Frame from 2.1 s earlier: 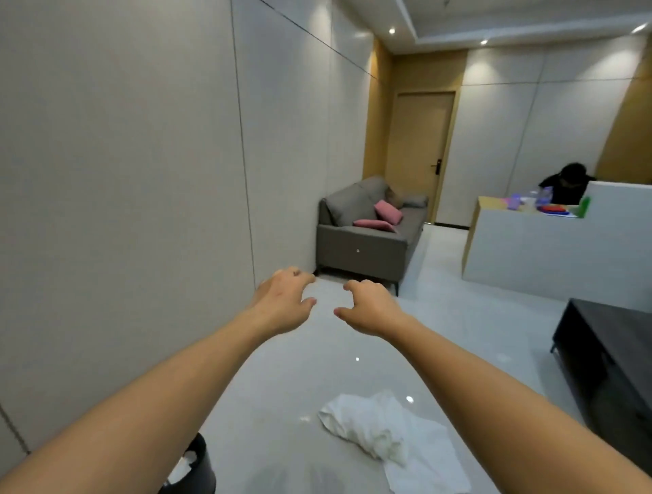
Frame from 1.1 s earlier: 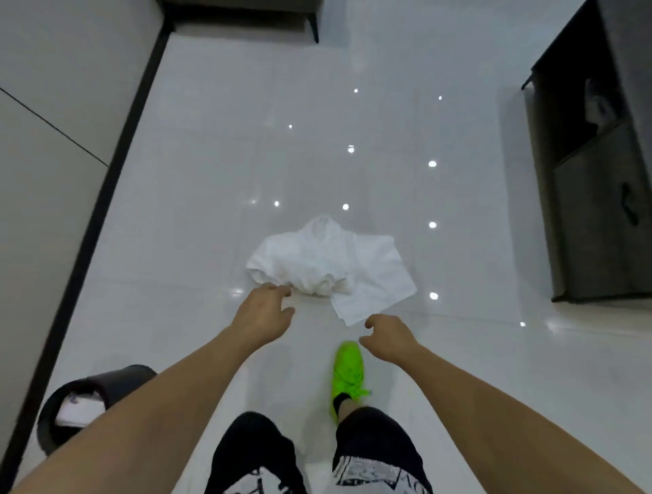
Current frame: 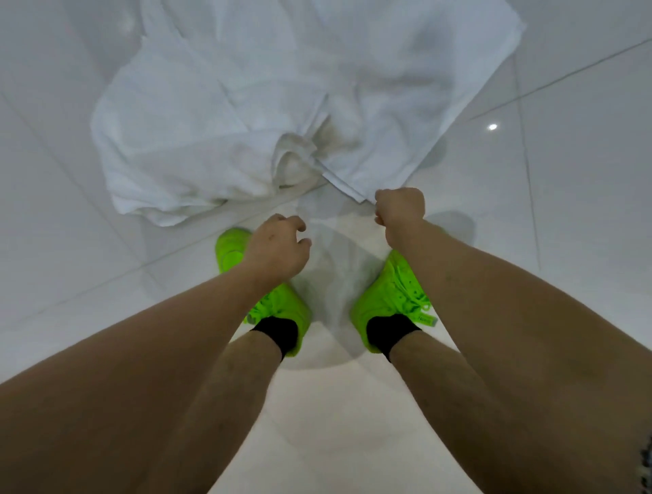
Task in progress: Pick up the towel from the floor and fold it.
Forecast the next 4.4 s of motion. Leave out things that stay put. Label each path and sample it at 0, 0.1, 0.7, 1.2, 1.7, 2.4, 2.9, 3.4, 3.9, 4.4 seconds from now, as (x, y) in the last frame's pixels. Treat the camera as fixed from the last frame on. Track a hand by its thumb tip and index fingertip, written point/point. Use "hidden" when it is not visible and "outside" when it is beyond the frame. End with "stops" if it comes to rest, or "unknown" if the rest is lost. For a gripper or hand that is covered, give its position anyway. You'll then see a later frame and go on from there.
white towel: (413, 81) (420, 62) (399, 112) outside hidden hidden hidden hidden hidden hidden
left hand: (307, 238)/(302, 227) (321, 236)/(316, 223) (327, 215)/(321, 208) (488, 202)/(499, 135) unknown
right hand: (378, 202)/(383, 204) (386, 203)/(389, 206) (374, 186)/(381, 198) (498, 170)/(518, 177) unknown

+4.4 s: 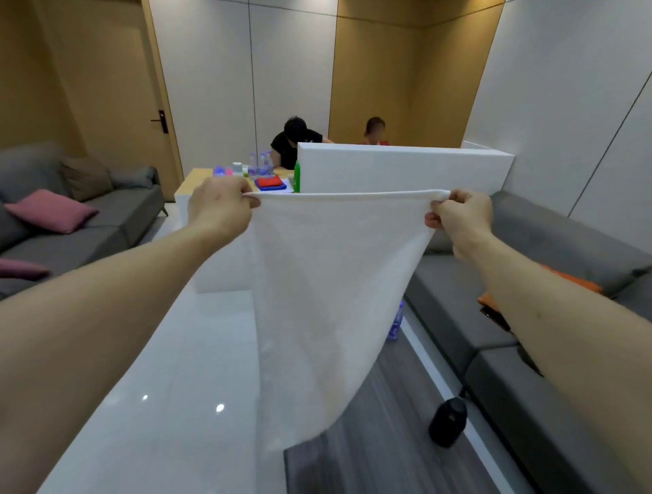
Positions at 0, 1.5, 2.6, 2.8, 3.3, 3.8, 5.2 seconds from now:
white towel: (328, 300) outside outside outside outside hidden hidden
left hand: (256, 195)/(249, 199) outside outside outside outside unknown
right hand: (437, 203)/(433, 201) outside outside outside outside outside unknown

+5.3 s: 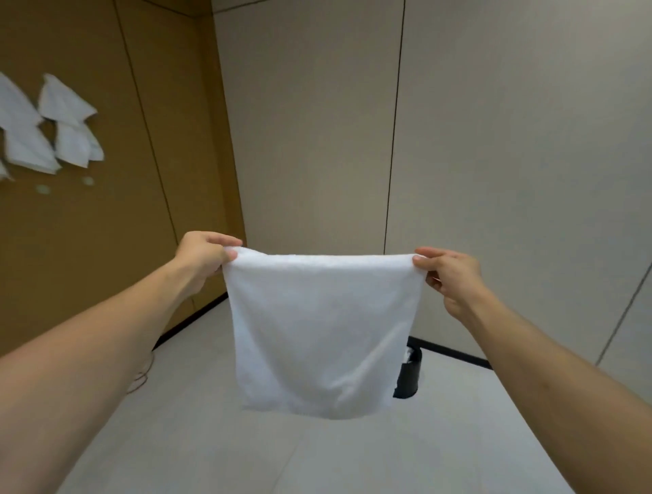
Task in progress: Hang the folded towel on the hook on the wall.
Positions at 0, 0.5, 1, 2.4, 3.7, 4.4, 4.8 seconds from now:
white towel: (322, 331) (232, 273) (170, 245) outside outside outside outside
left hand: (234, 254)/(240, 244) (142, 200)/(139, 202) (81, 177)/(82, 179) outside outside outside (19, 253)/(30, 253)
right hand: (412, 262)/(414, 251) (277, 203)/(280, 204) (208, 181)/(201, 182) outside outside outside (43, 262)/(60, 254)

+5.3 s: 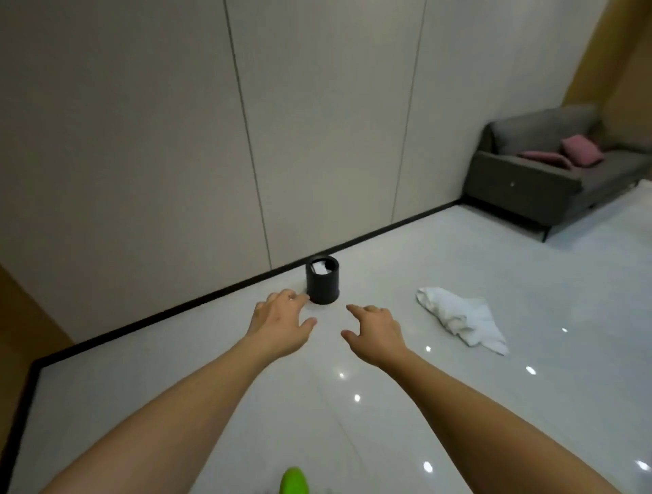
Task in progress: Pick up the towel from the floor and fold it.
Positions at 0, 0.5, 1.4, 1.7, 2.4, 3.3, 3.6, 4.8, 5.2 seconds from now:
white towel: (464, 316) (464, 316) (464, 316) (464, 316) (464, 316) (492, 279) (539, 265) outside outside
left hand: (315, 314)/(307, 292) (425, 261)/(423, 249) (480, 262)/(476, 260) (475, 273)/(471, 271) (447, 306)/(444, 306) (509, 255)/(504, 256) (579, 220)/(576, 224) outside outside
right hand: (341, 329)/(348, 303) (449, 285)/(463, 276) (511, 288)/(517, 293) (500, 292)/(502, 297) (470, 316)/(471, 317) (514, 251)/(511, 251) (598, 220)/(600, 225) outside outside

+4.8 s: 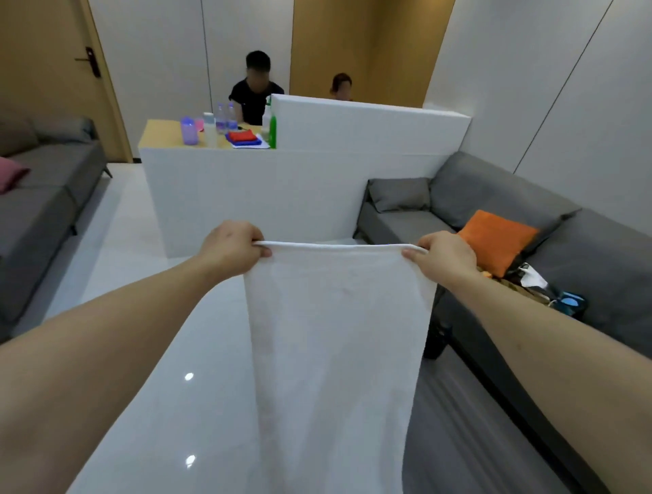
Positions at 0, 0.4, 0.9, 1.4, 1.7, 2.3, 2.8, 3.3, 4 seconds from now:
white towel: (334, 362) (332, 218) (358, 239) (377, 341) (398, 408) outside (423, 468) (401, 458) (394, 475)
left hand: (268, 250)/(257, 253) (289, 142)/(288, 147) (330, 235)/(329, 242) (389, 381)/(387, 390) outside outside (390, 417)/(385, 422) outside outside
right hand: (403, 247)/(412, 258) (411, 160)/(408, 162) (430, 249)/(424, 249) (475, 368)/(468, 370) (514, 467)/(510, 471) outside (479, 395)/(478, 398) (489, 489)/outside (491, 464)/(484, 441)

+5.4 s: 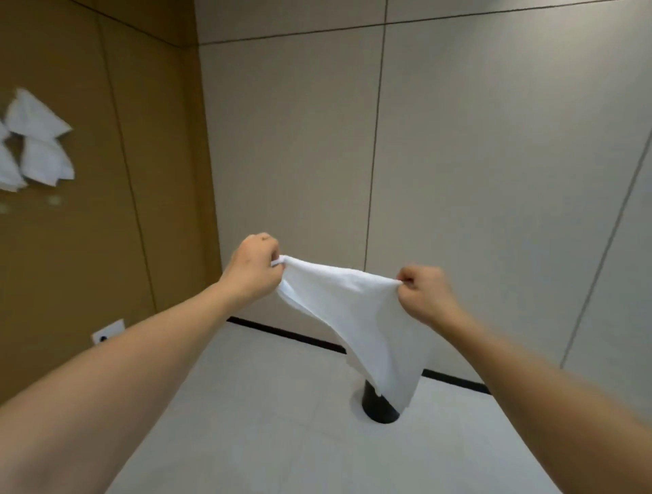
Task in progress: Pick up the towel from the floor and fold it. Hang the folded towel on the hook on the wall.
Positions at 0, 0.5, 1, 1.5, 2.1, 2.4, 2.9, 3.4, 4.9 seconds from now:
white towel: (369, 321) (187, 306) (52, 280) outside outside outside outside outside hidden
left hand: (281, 258)/(275, 264) (98, 256)/(92, 258) outside outside outside outside outside outside (154, 290)/(169, 281)
right hand: (408, 289)/(399, 291) (215, 242)/(209, 248) (71, 224)/(70, 232) outside outside outside outside outside (164, 308)/(184, 296)

